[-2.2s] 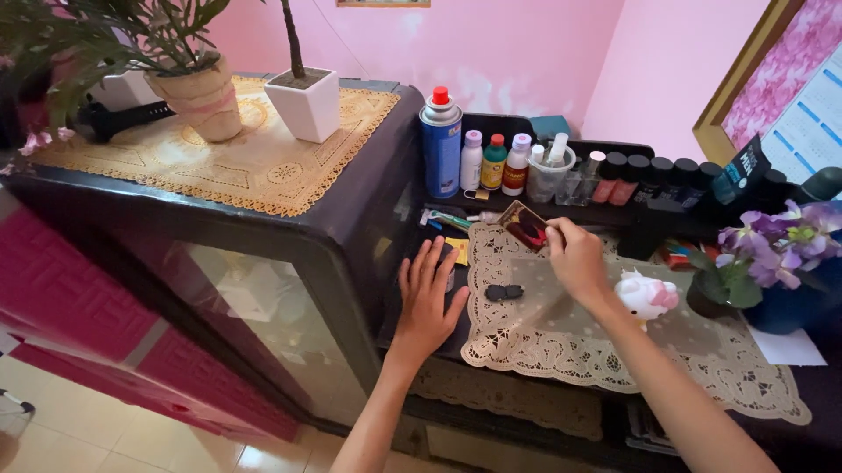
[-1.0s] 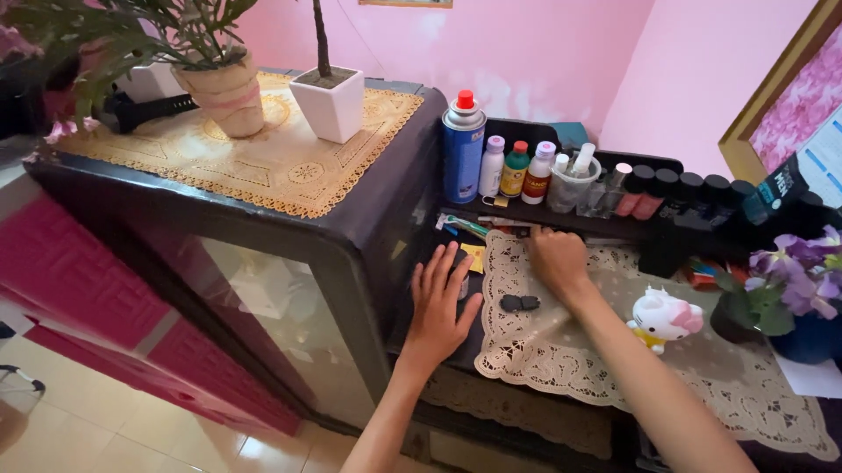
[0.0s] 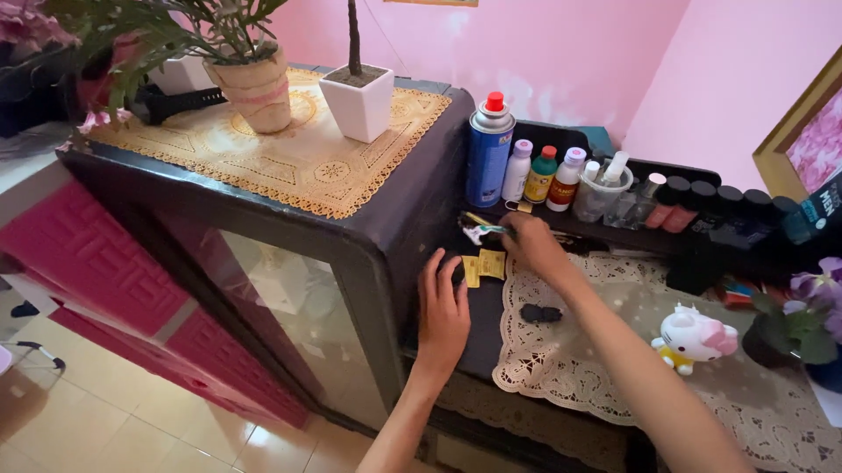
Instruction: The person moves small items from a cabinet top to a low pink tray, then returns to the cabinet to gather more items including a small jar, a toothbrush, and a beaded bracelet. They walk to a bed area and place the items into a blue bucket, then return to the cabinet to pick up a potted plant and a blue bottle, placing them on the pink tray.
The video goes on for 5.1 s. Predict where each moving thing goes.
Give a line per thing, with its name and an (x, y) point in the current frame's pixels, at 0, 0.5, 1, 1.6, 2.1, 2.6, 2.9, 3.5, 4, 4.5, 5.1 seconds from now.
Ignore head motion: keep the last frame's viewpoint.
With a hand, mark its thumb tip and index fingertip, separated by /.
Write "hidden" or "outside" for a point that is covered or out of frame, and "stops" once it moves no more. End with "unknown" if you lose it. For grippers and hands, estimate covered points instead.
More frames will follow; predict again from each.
green and white razor: (487, 231) (521, 207) (550, 267) (540, 283) (549, 279) (523, 288) (515, 286) stops
thin yellow stick: (478, 219) (493, 202) (522, 239) (532, 278) (531, 298) stops
small black jar: (455, 272) (459, 268) (462, 272) (462, 273) (467, 272) (464, 283) (463, 281) (463, 279) (464, 280) (464, 281) (471, 282)
left hand: (461, 281)/(461, 259) (465, 283)/(461, 256) (468, 289)/(461, 259) (469, 291)/(462, 260) (470, 287)/(463, 255) (475, 297)/(456, 261) (475, 287)/(444, 258) (464, 278)/(446, 258) stops
right hand: (502, 238)/(500, 226) (502, 225)/(505, 222) (534, 260)/(541, 253) (560, 281)/(554, 281) (567, 285)/(565, 276) (540, 301)/(536, 293) (509, 255)/(505, 251) (510, 238)/(505, 235) (489, 241)/(488, 235) (475, 239)/(477, 238) (512, 246)/(528, 257)

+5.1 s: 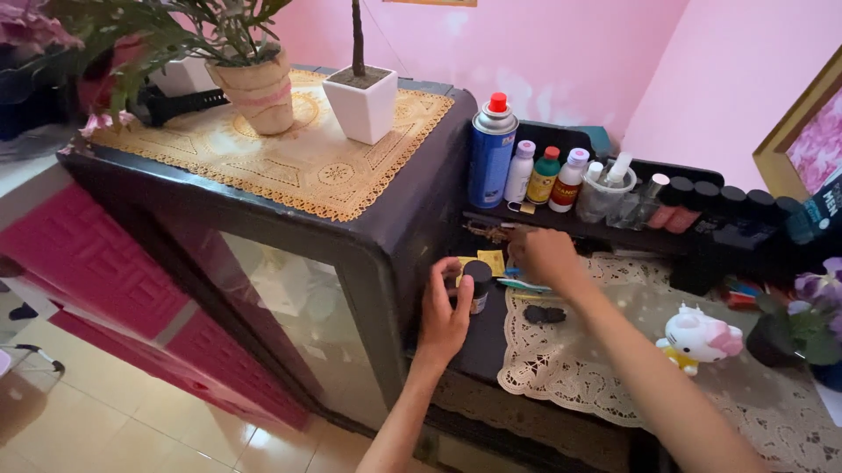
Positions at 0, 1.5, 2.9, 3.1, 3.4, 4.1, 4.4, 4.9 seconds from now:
wooden bead bracelet: (491, 233) (502, 235) (417, 201) (363, 167) (349, 169) (331, 166) stops
left hand: (469, 278)/(459, 262) (509, 261)/(498, 232) (396, 212)/(393, 171) (341, 172)/(340, 141) (306, 154)/(304, 147) (392, 165)/(392, 154) (521, 228)/(525, 222) (476, 247)/(486, 234)
right hand: (516, 248)/(532, 259) (514, 223)/(513, 215) (416, 191)/(407, 171) (371, 169)/(369, 152) (348, 145)/(353, 136) (404, 157)/(408, 151) (515, 197)/(516, 191) (513, 250)/(498, 237)

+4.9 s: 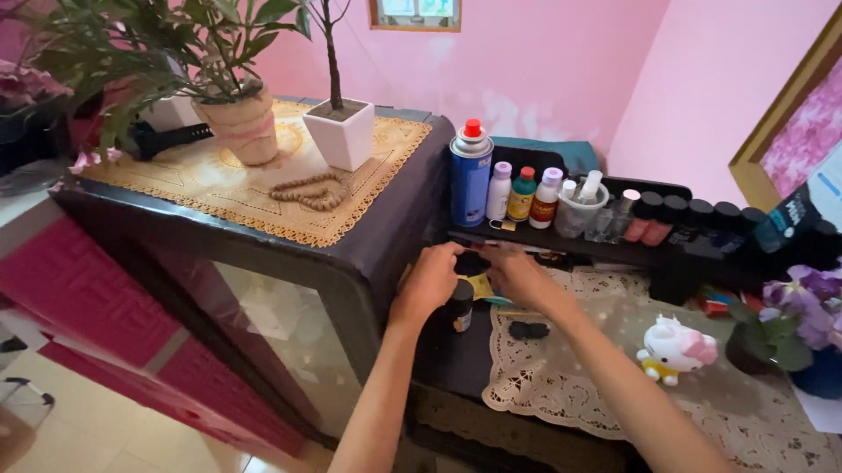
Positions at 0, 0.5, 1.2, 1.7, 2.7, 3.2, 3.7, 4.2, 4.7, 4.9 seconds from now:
small black jar: (459, 305) (459, 305) (459, 305) (459, 305) (475, 293) (495, 269) (531, 260) (568, 279) (569, 286) (569, 286)
left hand: (452, 265)/(462, 251) (457, 246)/(461, 266) (448, 251)/(460, 257) (445, 289)/(452, 282) (470, 333)/(457, 290) (451, 296)/(449, 285) (449, 296)/(447, 292) (503, 289)/(502, 274) (485, 290)/(486, 280) (481, 288)/(483, 277)
right hand: (489, 266)/(475, 254) (467, 264)/(478, 245) (481, 266)/(481, 251) (486, 275)/(495, 273) (474, 307)/(464, 285) (481, 273)/(488, 257) (522, 253)/(536, 243) (552, 283)/(565, 249) (521, 293)/(504, 282) (515, 285)/(507, 276)

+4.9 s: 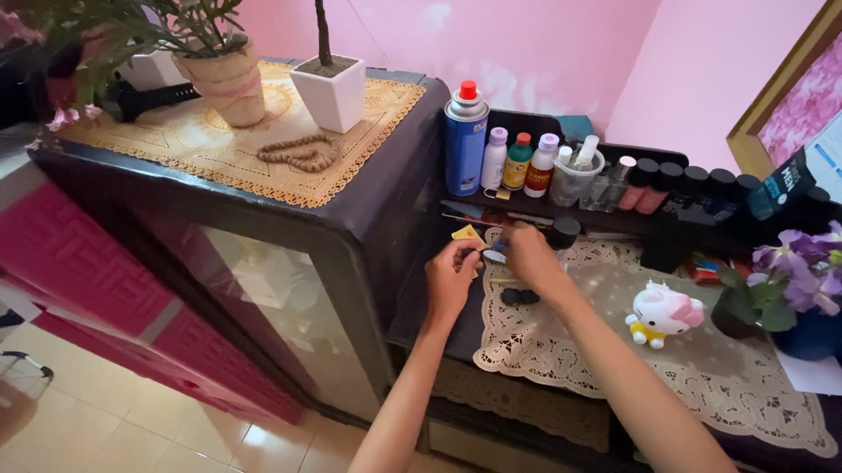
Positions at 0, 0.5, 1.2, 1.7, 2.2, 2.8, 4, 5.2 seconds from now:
green and white razor: (495, 256) (498, 255) (502, 254) (505, 256) (535, 222) (571, 217) (160, 442) outside
thin yellow stick: (504, 281) (504, 281) (503, 266) (512, 263) (549, 228) (582, 226) outside outside
small black jar: (563, 233) (563, 233) (563, 233) (563, 233) (563, 233) (564, 254) outside outside
small black ridged clip: (520, 297) (520, 297) (520, 297) (520, 297) (520, 297) (510, 286) outside outside
small blue plastic piece: (499, 246) (485, 249) (476, 252) hidden hidden hidden hidden hidden
left hand: (476, 254)/(477, 243) (485, 254)/(474, 237) (466, 245)/(474, 245) (489, 265)/(502, 270) (497, 261)/(492, 260) (523, 293)/(508, 284) outside outside
right hand: (509, 253)/(501, 244) (484, 267)/(495, 250) (523, 276)/(523, 274) (529, 275)/(528, 271) (543, 245)/(551, 242) (538, 241)/(568, 244) outside outside

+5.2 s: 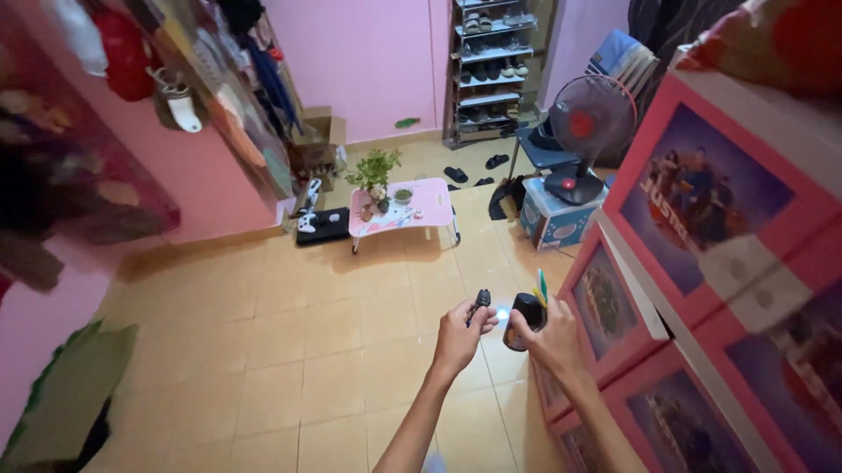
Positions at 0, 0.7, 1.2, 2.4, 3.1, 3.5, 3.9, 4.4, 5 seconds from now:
green and white razor: (542, 285) (545, 149) (624, 108) (792, 116) outside outside outside outside outside
thin yellow stick: (539, 296) (541, 155) (618, 114) (782, 118) outside outside outside outside outside
small black jar: (522, 322) (517, 146) (594, 92) (764, 96) (837, 94) outside outside outside outside
small black ridged clip: (480, 302) (500, 166) (579, 124) (752, 117) (826, 106) outside outside outside outside
left hand: (485, 308)/(490, 306) (501, 160)/(505, 167) (575, 118)/(583, 118) (749, 107)/(755, 110) (824, 95)/(830, 100) outside outside outside outside
right hand: (508, 307)/(534, 301) (517, 162)/(536, 168) (594, 112)/(612, 123) (757, 113)/(777, 126) (833, 100)/outside outside outside outside outside

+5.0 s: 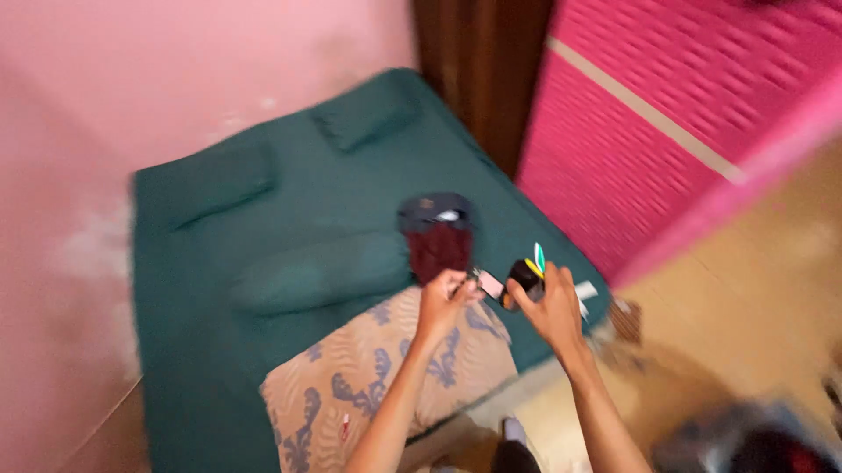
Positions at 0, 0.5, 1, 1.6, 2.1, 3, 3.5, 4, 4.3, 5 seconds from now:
green and white razor: (539, 259) outside outside outside outside outside outside outside stops
thin yellow stick: (534, 268) outside outside outside outside outside outside outside outside outside
small black jar: (520, 282) outside outside outside outside outside stops
small black ridged clip: (470, 277) (702, 453) outside outside outside outside outside stops
left hand: (472, 282)/(468, 275) (694, 459)/(685, 441) outside outside outside outside outside outside outside outside
right hand: (509, 285)/(539, 281) outside outside outside outside outside outside outside outside outside

